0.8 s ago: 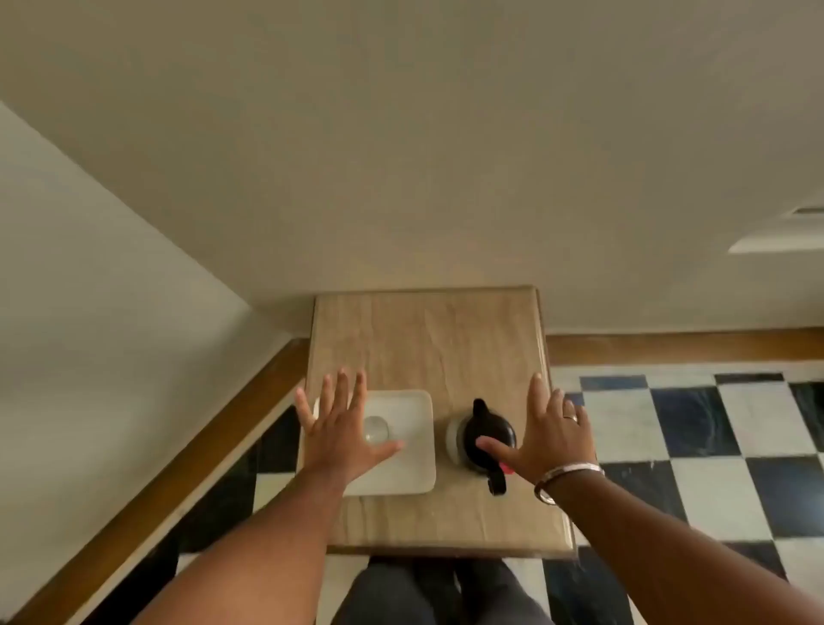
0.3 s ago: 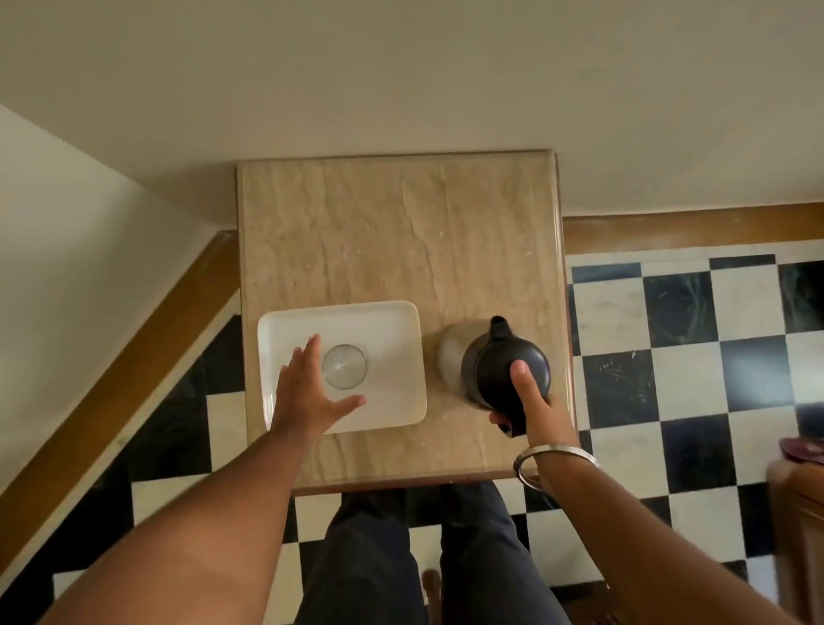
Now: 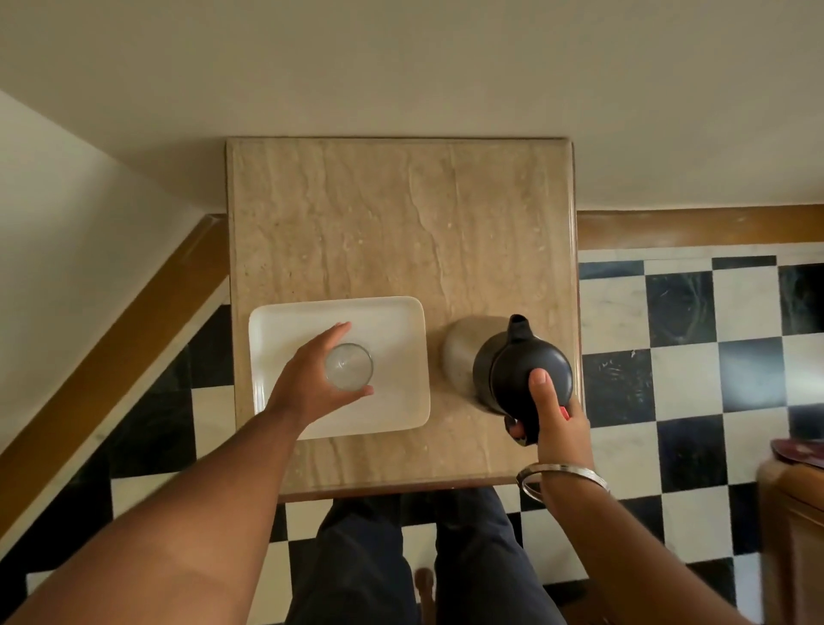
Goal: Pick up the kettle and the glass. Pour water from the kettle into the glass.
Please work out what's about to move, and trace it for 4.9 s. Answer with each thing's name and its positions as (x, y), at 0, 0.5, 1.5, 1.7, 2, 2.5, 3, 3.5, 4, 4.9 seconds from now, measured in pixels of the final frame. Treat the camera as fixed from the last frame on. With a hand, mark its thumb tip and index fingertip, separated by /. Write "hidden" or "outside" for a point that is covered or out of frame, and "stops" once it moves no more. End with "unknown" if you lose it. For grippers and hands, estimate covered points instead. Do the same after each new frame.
steel kettle with black lid: (510, 370) (529, 340) hidden hidden hidden hidden hidden hidden hidden hidden
clear drinking glass: (348, 367) (383, 362) (450, 411) (509, 435) hidden hidden hidden hidden hidden hidden
left hand: (374, 393)/(348, 327) (401, 386)/(381, 330) (493, 438)/(444, 317) (556, 461)/(492, 294) unknown
right hand: (528, 373)/(533, 377) (541, 329)/(565, 312) unknown

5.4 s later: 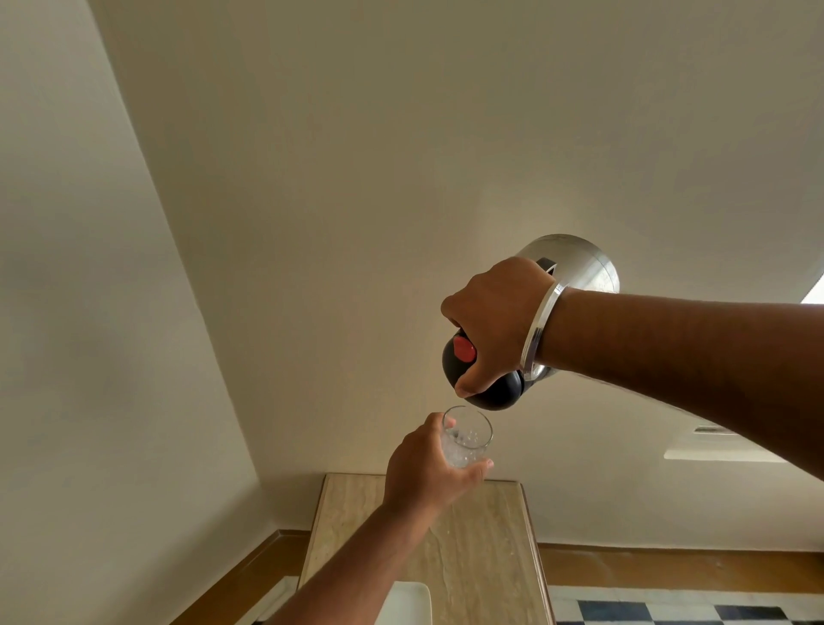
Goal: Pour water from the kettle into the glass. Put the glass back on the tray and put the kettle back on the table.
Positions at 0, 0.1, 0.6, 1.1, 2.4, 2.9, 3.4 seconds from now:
steel kettle with black lid: (532, 320) (531, 320) (533, 330) (528, 377) (499, 585) (493, 608) outside
clear drinking glass: (466, 437) (465, 436) (464, 429) (459, 432) (370, 585) (371, 610) outside
left hand: (496, 460)/(454, 416) (497, 460)/(453, 415) (498, 451)/(452, 410) (493, 450)/(450, 411) (395, 611)/(371, 564) unknown
right hand: (452, 388)/(476, 326) (452, 387)/(476, 326) (451, 389)/(476, 329) (466, 365)/(490, 334) (559, 579)/(542, 586) unknown

